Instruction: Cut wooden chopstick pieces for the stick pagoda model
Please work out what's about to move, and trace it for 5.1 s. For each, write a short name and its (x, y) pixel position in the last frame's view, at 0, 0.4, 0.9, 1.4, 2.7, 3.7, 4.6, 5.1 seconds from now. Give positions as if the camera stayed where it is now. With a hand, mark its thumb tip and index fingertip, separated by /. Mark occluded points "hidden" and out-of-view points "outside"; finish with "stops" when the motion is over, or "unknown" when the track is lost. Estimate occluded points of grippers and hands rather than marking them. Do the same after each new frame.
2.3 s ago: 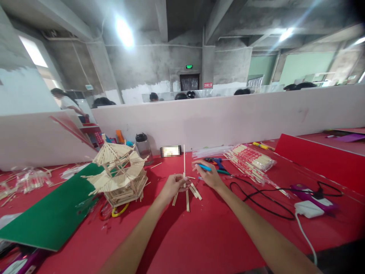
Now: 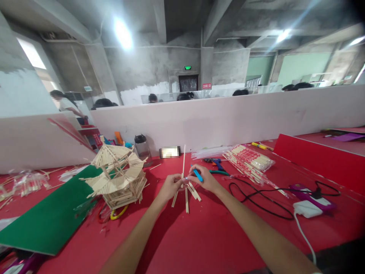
blue marker pen: (198, 176) (198, 175) (201, 165) (200, 167) (198, 164) (201, 185) stops
green-handled cutting pliers: (219, 172) (219, 172) (219, 172) (219, 172) (219, 172) (219, 172) (219, 172) (214, 179)
left hand: (187, 179)/(187, 181) (188, 179)/(188, 182) (185, 175)/(185, 177) (185, 174)/(185, 177) (188, 175)/(189, 177) (193, 184)/(195, 188) (194, 185)/(194, 188) (191, 182)/(191, 186)
right hand: (189, 178)/(191, 174) (189, 178)/(191, 175) (196, 165)/(194, 169) (195, 167)/(193, 169) (196, 163)/(193, 167) (190, 173)/(189, 174) (190, 174)/(189, 175) (201, 169)/(201, 166)

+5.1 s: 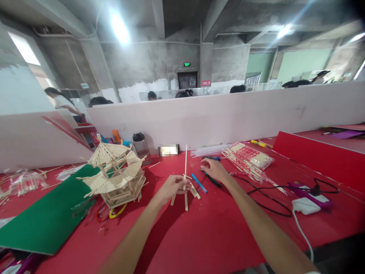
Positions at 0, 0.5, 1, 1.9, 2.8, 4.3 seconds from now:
green-handled cutting pliers: (213, 177) (208, 172) (207, 167) (196, 174) (200, 180) (198, 183)
right hand: (200, 167)/(200, 164) (209, 178)/(212, 171) (203, 165)/(203, 163) (197, 181)/(191, 174) (200, 186)/(195, 184) (202, 186)/(196, 188)

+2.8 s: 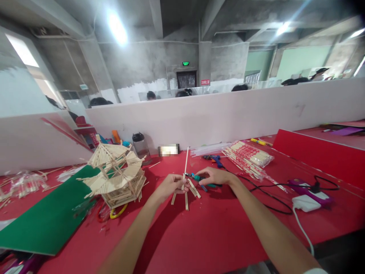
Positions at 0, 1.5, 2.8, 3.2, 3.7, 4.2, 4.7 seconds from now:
green-handled cutting pliers: (200, 180) (198, 183) (196, 176) (196, 169) (196, 168) (196, 169) (193, 174)
long wooden chopstick: (186, 165) (189, 170) (187, 165) (190, 157) (190, 155) (190, 156) (185, 160)
short wooden chopstick piece: (184, 182) (185, 185) (178, 181) (166, 183) stops
left hand: (188, 181)/(190, 184) (190, 182)/(192, 184) (182, 179)/(180, 181) (161, 181)/(160, 183) (166, 181)/(166, 182) (163, 182)/(166, 183) (175, 176)/(177, 164)
right hand: (200, 186)/(195, 184) (202, 186)/(196, 188) (196, 181)/(189, 176) (196, 173)/(190, 165) (196, 172)/(190, 163) (195, 172)/(190, 163) (192, 179)/(187, 171)

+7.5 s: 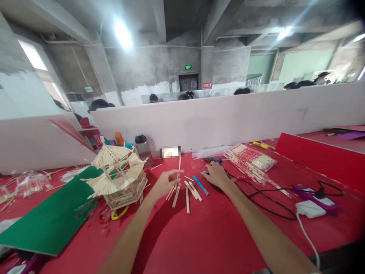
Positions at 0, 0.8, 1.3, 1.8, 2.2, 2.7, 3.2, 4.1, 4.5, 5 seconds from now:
green-handled cutting pliers: (212, 174) (225, 174) stops
long wooden chopstick: (180, 164) (199, 170) (200, 177) (203, 182) stops
short wooden chopstick piece: (168, 184) (168, 184) (170, 183) (171, 184) (176, 177) (185, 180) (185, 181) (189, 177) stops
short wooden chopstick piece: (177, 180) (166, 178) (168, 181) (169, 184) (178, 176) (187, 180) (187, 181) (191, 177) stops
left hand: (182, 180)/(184, 171) (169, 179)/(169, 174) (170, 183)/(168, 184) (170, 184)/(168, 187) (177, 177)/(176, 182) (189, 178)/(187, 180) (188, 179)/(184, 179) (191, 183)/(193, 172) (190, 183)/(190, 173) (191, 181)/(188, 175)
right hand: (202, 173)/(206, 169) (201, 174)/(201, 172) (200, 176)/(203, 178) (198, 175)/(199, 178) (192, 174)/(189, 172) (188, 175)/(185, 173) (187, 176)/(186, 175) (192, 170)/(191, 168) stops

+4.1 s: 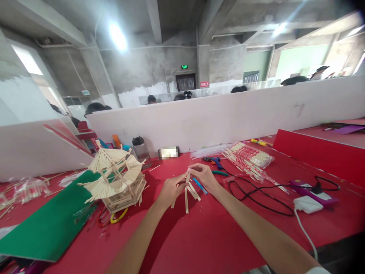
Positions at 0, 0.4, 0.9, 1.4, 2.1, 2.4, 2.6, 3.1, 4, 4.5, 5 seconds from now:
green-handled cutting pliers: (220, 174) (220, 174) (220, 174) (220, 174) (220, 174) (220, 174) (220, 174) (220, 174) (220, 174) (208, 176) (201, 168)
short wooden chopstick piece: (187, 177) (187, 177) (187, 177) (186, 179) (188, 179) (187, 179) (187, 178) (187, 180) (170, 179) (166, 187) (166, 187)
short wooden chopstick piece: (189, 177) (189, 177) (189, 178) (187, 179) (189, 179) (189, 179) (189, 178) (188, 180) (172, 178) (166, 184) (168, 176)
left hand: (189, 184)/(191, 173) (189, 184)/(188, 174) (189, 182)/(186, 176) (189, 183)/(186, 183) (188, 184)/(189, 184) (190, 186)/(190, 185) (190, 185)/(190, 185) (190, 186)/(188, 186) (168, 184)/(166, 185) (163, 190)/(161, 190) (165, 182)/(165, 183)
right hand: (190, 170)/(189, 169) (190, 170)/(189, 169) (188, 172)/(188, 170) (188, 173)/(187, 171) (188, 173)/(188, 171) (187, 174)/(188, 171) (187, 174)/(187, 168) (187, 175)/(187, 169) (197, 166)/(196, 163) (205, 180)/(208, 174) (201, 172)/(199, 166)

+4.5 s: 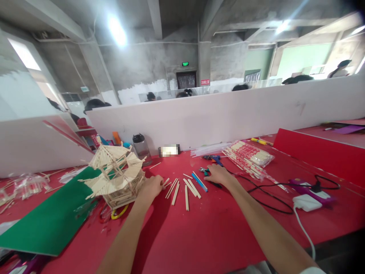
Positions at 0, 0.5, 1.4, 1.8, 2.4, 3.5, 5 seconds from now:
green-handled cutting pliers: (209, 174) (202, 165) (195, 173) stops
short wooden chopstick piece: (167, 181) (168, 173) (179, 171) stops
left hand: (164, 187)/(161, 187) (165, 179)/(165, 180) (180, 174)/(179, 177) (179, 174)/(178, 176) (181, 174)/(181, 177) (182, 172)/(184, 172) (181, 172)/(183, 173)
right hand: (205, 178)/(209, 172) (201, 170)/(199, 164) (193, 177)/(187, 167) stops

